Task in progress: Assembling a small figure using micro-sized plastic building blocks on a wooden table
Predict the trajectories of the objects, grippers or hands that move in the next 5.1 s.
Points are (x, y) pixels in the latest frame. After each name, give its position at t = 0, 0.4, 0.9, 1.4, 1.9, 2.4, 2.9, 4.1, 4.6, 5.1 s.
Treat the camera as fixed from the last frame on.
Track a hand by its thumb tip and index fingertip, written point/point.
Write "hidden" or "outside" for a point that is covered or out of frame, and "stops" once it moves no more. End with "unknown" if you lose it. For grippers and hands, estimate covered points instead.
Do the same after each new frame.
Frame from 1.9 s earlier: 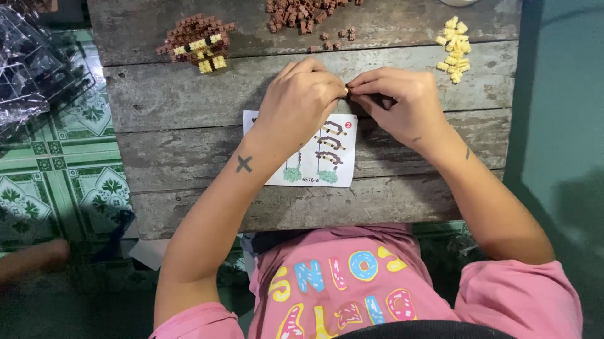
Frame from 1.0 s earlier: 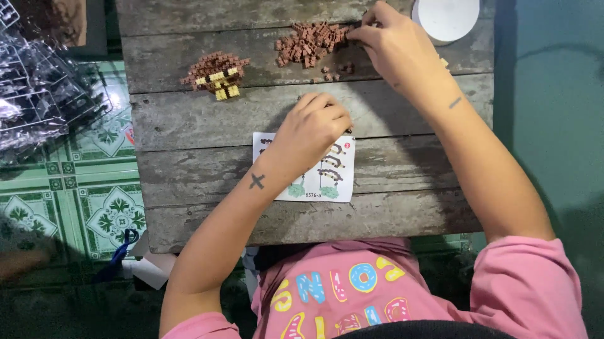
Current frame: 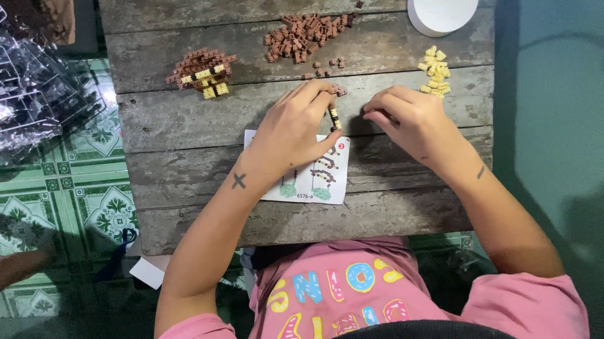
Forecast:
left hand: (335, 133)/(329, 113) (333, 130)/(328, 121) (331, 128)/(332, 124) (333, 128)/(333, 125) (337, 127)/(330, 125) (337, 127)/(331, 124) (337, 127)/(329, 124) (287, 106)/(291, 92) (284, 79)/(293, 71) (316, 111)/(318, 101)
right hand: (369, 109)/(367, 108) (370, 120)/(367, 118) (353, 129)/(351, 129) (349, 130)/(351, 128) (349, 132)/(352, 129) (349, 132)/(354, 131) (353, 131)/(354, 130) (361, 66)/(353, 65) unknown

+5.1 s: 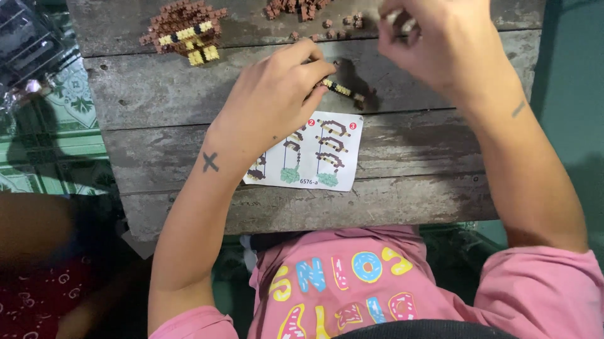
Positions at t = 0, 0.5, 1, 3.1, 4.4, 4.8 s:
left hand: (325, 84)/(328, 72) (324, 88)/(327, 77) (328, 92)/(330, 76) (327, 93)/(323, 84) (318, 74)/(327, 62) (332, 98)/(337, 76)
right hand: (396, 27)/(393, 29) (397, 81)/(402, 80) (379, 81)/(380, 81) (368, 20)/(368, 26) (406, 66)/(402, 66) (400, 68)/(401, 64)

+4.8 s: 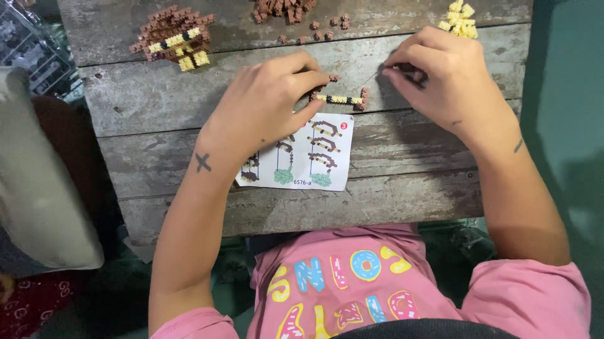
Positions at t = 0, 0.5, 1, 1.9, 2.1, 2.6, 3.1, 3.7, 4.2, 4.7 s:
right hand: (389, 68)/(389, 64) (356, 16)/(347, 10) (362, 25)/(363, 22) (361, 71)/(364, 71) (351, 78)/(357, 82) (343, 81)/(348, 86) (348, 85)/(346, 82) (384, 69)/(384, 63) (394, 60)/(386, 59) (388, 61)/(380, 63)

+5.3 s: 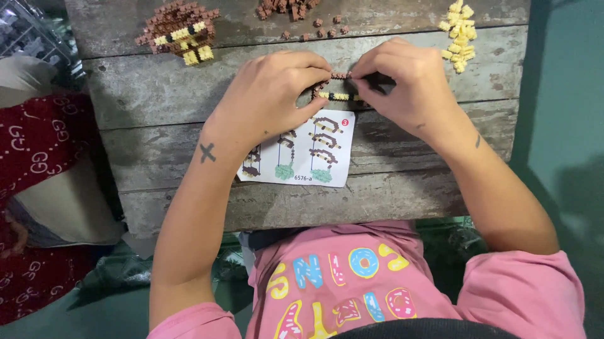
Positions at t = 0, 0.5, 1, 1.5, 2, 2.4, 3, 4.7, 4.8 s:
tiny brown block: hidden hidden hidden hidden (377, 63) (367, 64) (356, 77) hidden hidden
left hand: (325, 98)/(327, 77) (325, 98)/(327, 77) (323, 96)/(321, 86) (328, 88)/(322, 77) (343, 82)/(340, 73) (345, 80)/(348, 72) (344, 77)/(349, 74) (320, 74)/(330, 74) (328, 81)/(335, 62)
right hand: (357, 78)/(357, 80) (354, 79)/(355, 81) (352, 59)/(355, 60) (360, 8)/(359, 8) (369, 66)/(378, 58) (367, 70)/(371, 58) (357, 81)/(353, 69) outside (361, 32)/(359, 25)

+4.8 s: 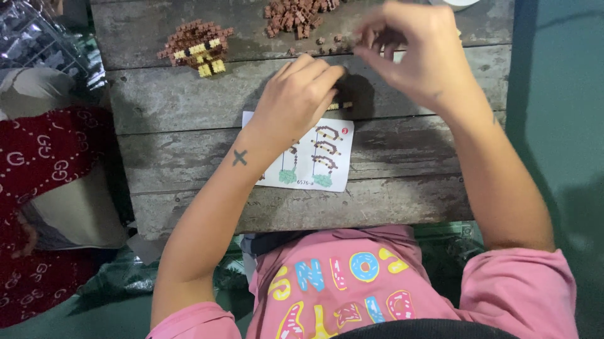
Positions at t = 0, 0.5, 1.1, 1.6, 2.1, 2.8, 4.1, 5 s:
brown block ring with yellow-black bar: (340, 101) (324, 83) (324, 77) (325, 78) (325, 81) (326, 83) (327, 76) (326, 77)
left hand: (331, 91)/(338, 74) (332, 78)/(341, 69) (340, 77)/(346, 62) (342, 74)/(348, 63) (343, 77)/(349, 66) (345, 81)/(350, 69) (339, 68)/(332, 61) (341, 69)/(332, 59)
right hand: (361, 47)/(360, 41) (355, 76)/(358, 73) (353, 74)/(356, 64) (355, 69)/(357, 64) (351, 78)/(356, 73) (351, 77)/(354, 73) (348, 75)/(349, 70) (352, 73)/(350, 66)

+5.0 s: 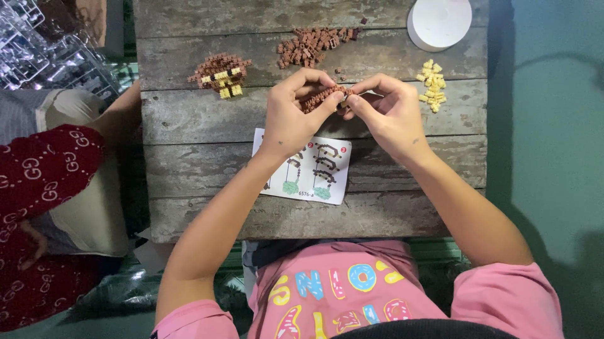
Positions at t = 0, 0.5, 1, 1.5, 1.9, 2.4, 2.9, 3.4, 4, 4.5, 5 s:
brown and yellow block figure: (221, 74) (221, 74) (221, 74) (221, 74) (221, 74) (221, 74) (258, 88) (323, 111) (305, 106) (247, 95) (232, 85)
brown block ring with yellow-black bar: (327, 99) (327, 98) (326, 98) (326, 100) (332, 115) (328, 113) (342, 98) (333, 103) (350, 89) (338, 108) (336, 113)
left hand: (339, 93)/(332, 85) (339, 93)/(332, 84) (338, 92)/(331, 84) (341, 93)/(342, 84) (328, 88)/(334, 85) (256, 91)/(241, 39) (255, 105)/(255, 63) (320, 126)/(325, 71) (294, 118)/(299, 85) (233, 99)/(238, 76) (293, 108)/(301, 108)
right hand: (349, 96)/(347, 91) (349, 94)/(347, 88) (349, 95)/(348, 89) (348, 104)/(349, 82) (362, 119)/(357, 112) (353, 127)/(345, 107) (364, 114)/(369, 107) (353, 118)/(359, 112) (371, 102)/(378, 100) (357, 126)/(362, 118) (438, 72)/(440, 69)

